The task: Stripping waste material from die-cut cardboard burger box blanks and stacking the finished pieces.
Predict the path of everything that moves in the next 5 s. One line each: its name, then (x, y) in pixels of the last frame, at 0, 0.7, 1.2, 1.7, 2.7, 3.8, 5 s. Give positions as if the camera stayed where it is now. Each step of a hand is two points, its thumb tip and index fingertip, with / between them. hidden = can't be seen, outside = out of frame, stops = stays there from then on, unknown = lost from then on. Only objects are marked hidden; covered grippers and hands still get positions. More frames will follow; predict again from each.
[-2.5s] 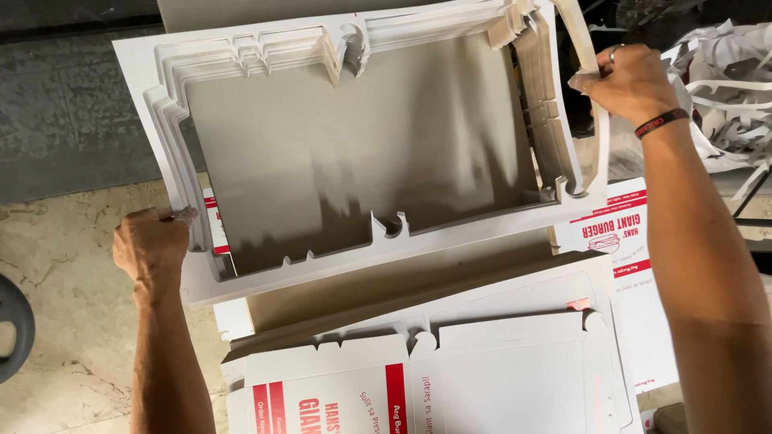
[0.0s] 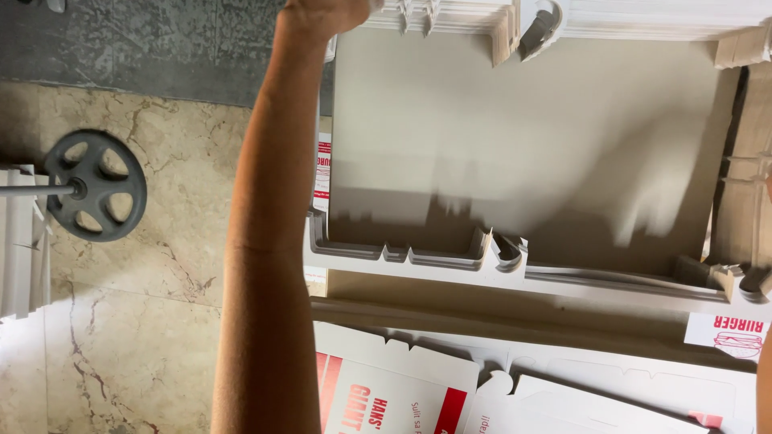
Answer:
stack of white cardboard offcut frames: hidden (567, 152) (566, 163) (568, 151) (577, 172) (609, 211) (590, 200)

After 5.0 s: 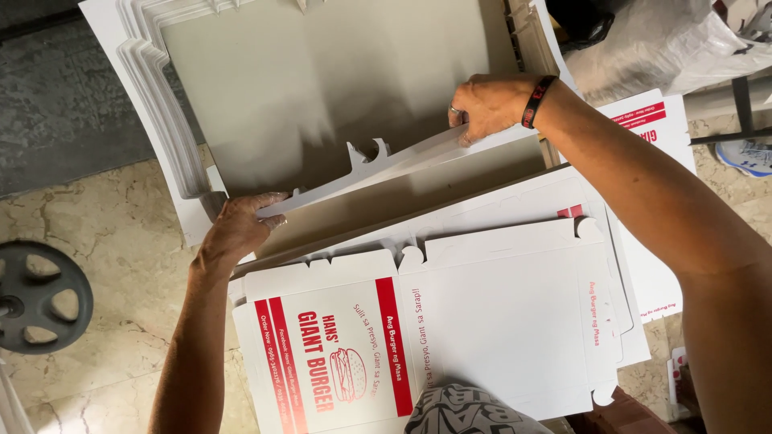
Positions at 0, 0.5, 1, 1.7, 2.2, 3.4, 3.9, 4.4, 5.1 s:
stack of white cardboard offcut frames: (338, 72) (341, 74) (338, 75) (333, 68) (343, 75) (333, 48) stops
bundle of trimmed burger box blanks: (422, 332) (422, 332) (422, 332) (422, 332) (422, 332) (413, 375) (416, 358) outside outside
left hand: (284, 219)/(286, 196) (282, 218)/(287, 197) (283, 219)/(285, 198) (279, 224)/(258, 173) (204, 199)/(187, 198) (239, 422)/(238, 403) (198, 383)/(181, 361) outside/(198, 424) outside
right hand: (462, 144)/(460, 128) (466, 140)/(464, 129) (466, 151)/(472, 133) (472, 160)/(473, 122) (552, 91)/(563, 93) (564, 323)/(565, 322) (636, 401)/(633, 391) outside/(671, 403) (658, 381)/(722, 309)

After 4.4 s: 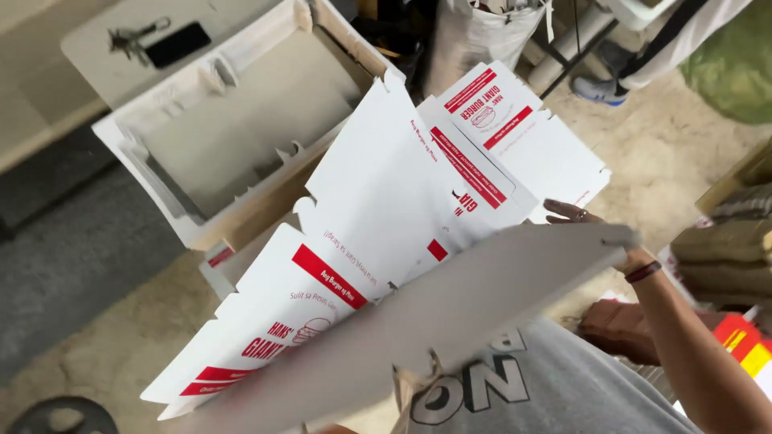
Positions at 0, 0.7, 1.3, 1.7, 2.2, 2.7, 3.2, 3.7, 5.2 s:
bundle of trimmed burger box blanks: (398, 313) (407, 325) (420, 297) (411, 258) (416, 280) (451, 182) (626, 108) (556, 124) (521, 133)
bundle of rectangular die-cut burger box sheets: (458, 181) (458, 181) (458, 181) (458, 181) (458, 181) (458, 181) (458, 181) (458, 181) (436, 101)
left hand: (252, 424)/(235, 384) (292, 433)/(269, 406) (237, 314)/(220, 297) (193, 349)/(163, 364) (219, 368)/(200, 327) (255, 214)/(256, 225) (545, 5)/(534, 6) (488, 56)/(477, 55) (416, 175)/(404, 156)
right hand: (566, 230)/(549, 206) (498, 172)/(496, 113) (577, 265)/(558, 238) (575, 216)/(560, 202) (558, 216)/(555, 191) (594, 178)/(591, 182) (695, 214)/(695, 215) (617, 188)/(619, 191) (505, 170)/(507, 169)

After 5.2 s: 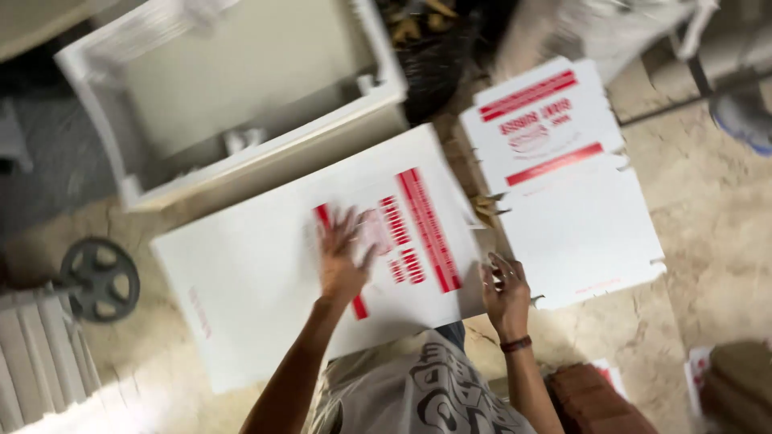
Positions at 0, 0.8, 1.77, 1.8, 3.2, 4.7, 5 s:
bundle of rectangular die-cut burger box sheets: (314, 259) (291, 294) (307, 295) (309, 294) (292, 301) (316, 319) (325, 315)
left hand: (369, 241)/(358, 218) (227, 344)/(210, 342) (209, 366)/(201, 348) (209, 367)/(201, 347) (292, 414)/(307, 398) (260, 400)/(270, 388) outside/(256, 415)
right hand: (486, 267)/(492, 265) (483, 264)/(501, 266) (480, 266)/(504, 263) (479, 266)/(504, 263) (482, 309)/(465, 286) (500, 328)/(504, 316) (500, 343)/(504, 338)

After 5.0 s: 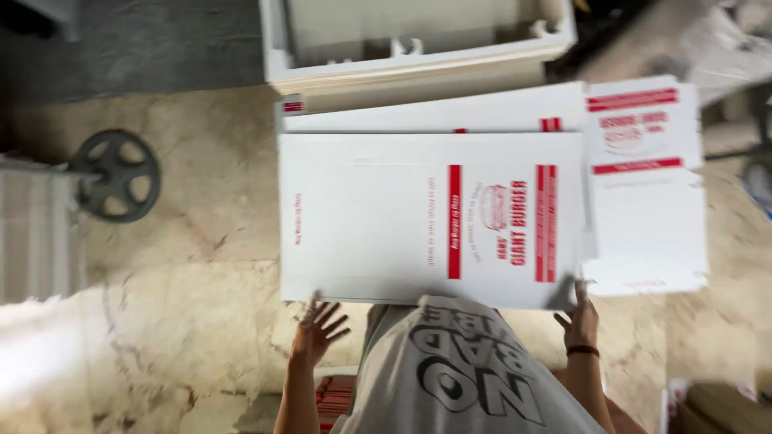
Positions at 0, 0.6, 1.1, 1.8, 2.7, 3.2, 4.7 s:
bundle of rectangular die-cut burger box sheets: (428, 219) (426, 213) (429, 185) (443, 172) (417, 196) (433, 193) (425, 204)
left hand: (312, 309)/(321, 301) (279, 287)/(280, 275) (157, 157)/(199, 174) (154, 208)/(172, 187) (529, 250)/(523, 199) (548, 251)/(536, 189) (521, 197)/(532, 146)
right hand: (581, 283)/(575, 286) (582, 283)/(588, 271) outside/(740, 164) outside (567, 271)/(558, 265) (556, 263)/(548, 296) (581, 97)/(574, 114)

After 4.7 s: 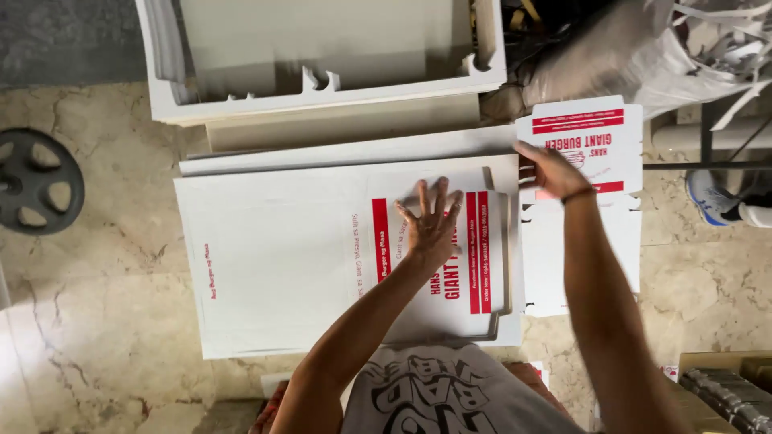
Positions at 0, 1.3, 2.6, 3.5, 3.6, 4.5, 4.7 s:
bundle of rectangular die-cut burger box sheets: (350, 256) (356, 228) (375, 233) (377, 246) (377, 248) (375, 244) (367, 251)
left hand: (452, 245)/(464, 191) (358, 301)/(396, 311) (364, 310)/(411, 314) (366, 312)/(405, 291) (359, 320)/(404, 293) (364, 318)/(402, 291) (365, 325)/(399, 298)
right hand: (512, 143)/(508, 156) (405, 355)/(399, 344) (385, 324)/(385, 324) (386, 321)/(374, 352) (387, 321)/(377, 351) (380, 319)/(380, 342) (381, 328)/(373, 354)

